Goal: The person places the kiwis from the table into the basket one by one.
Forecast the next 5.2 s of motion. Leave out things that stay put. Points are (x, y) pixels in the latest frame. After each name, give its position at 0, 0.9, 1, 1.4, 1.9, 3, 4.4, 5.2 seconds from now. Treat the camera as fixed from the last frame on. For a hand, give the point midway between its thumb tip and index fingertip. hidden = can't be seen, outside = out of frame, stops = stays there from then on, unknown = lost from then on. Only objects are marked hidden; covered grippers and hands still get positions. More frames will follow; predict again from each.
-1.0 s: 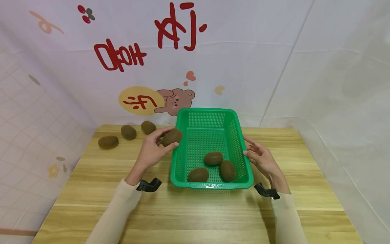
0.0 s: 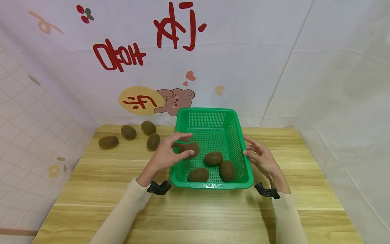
brown kiwi: (153, 142) (153, 142) (153, 142) (153, 142) (153, 142) (154, 142) (159, 141) (163, 132)
left hand: (193, 144) (178, 133) (176, 133) (168, 133) (161, 134) (154, 141) (158, 140) (162, 131)

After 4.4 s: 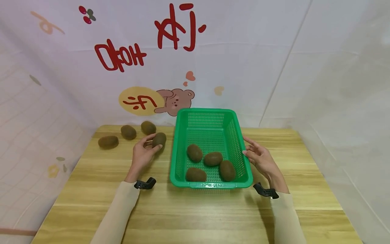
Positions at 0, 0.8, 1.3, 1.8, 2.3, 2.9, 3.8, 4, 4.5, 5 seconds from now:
brown kiwi: (159, 141) (163, 131) (167, 127) (173, 124) (179, 122) (193, 137) (219, 131) stops
left hand: (158, 140) (162, 131) (166, 127) (173, 124) (179, 121) (183, 121) (164, 119) (160, 119) (146, 122) (128, 124)

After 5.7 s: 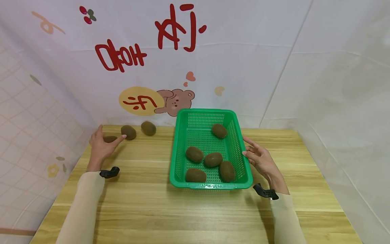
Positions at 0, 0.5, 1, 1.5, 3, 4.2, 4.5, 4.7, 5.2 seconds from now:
brown kiwi: (109, 140) (108, 140) (108, 140) (111, 138) (130, 127) (153, 123) (160, 121) (164, 122) (174, 123)
left hand: (110, 130) (109, 137) (109, 138) (111, 136) (133, 125) (156, 121) (163, 119) (168, 119) (178, 121)

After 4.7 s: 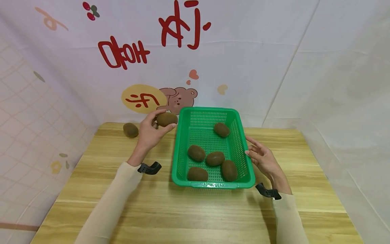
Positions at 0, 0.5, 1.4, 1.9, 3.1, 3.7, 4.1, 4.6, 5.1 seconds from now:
brown kiwi: (167, 120) (177, 121) (190, 124) (206, 133) stops
left hand: (170, 118) (181, 119) (194, 122) (189, 120) (158, 117) (143, 119) (135, 122) (132, 125) (131, 127)

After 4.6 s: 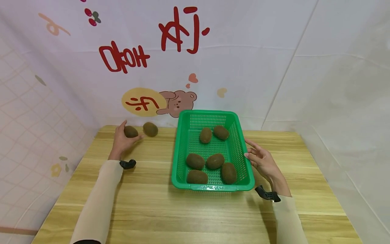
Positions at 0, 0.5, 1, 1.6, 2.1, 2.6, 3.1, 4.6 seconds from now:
brown kiwi: (130, 131) (130, 132) (130, 132) (133, 131) (137, 130) (144, 128) (150, 125) (174, 125)
left hand: (132, 128) (131, 130) (131, 130) (133, 129) (137, 129) (144, 127) (150, 125) (176, 124)

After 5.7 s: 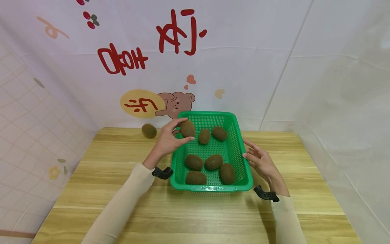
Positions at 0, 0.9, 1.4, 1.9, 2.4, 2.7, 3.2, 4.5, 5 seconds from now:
brown kiwi: (188, 129) (190, 139) stops
brown kiwi: (149, 131) (149, 131) (149, 131) (149, 131) (149, 131) (149, 131) (149, 129) (154, 129) (158, 128)
left hand: (191, 129) (184, 122) (171, 121) (160, 122) (152, 125) (149, 127) (148, 129) (152, 127) (158, 128)

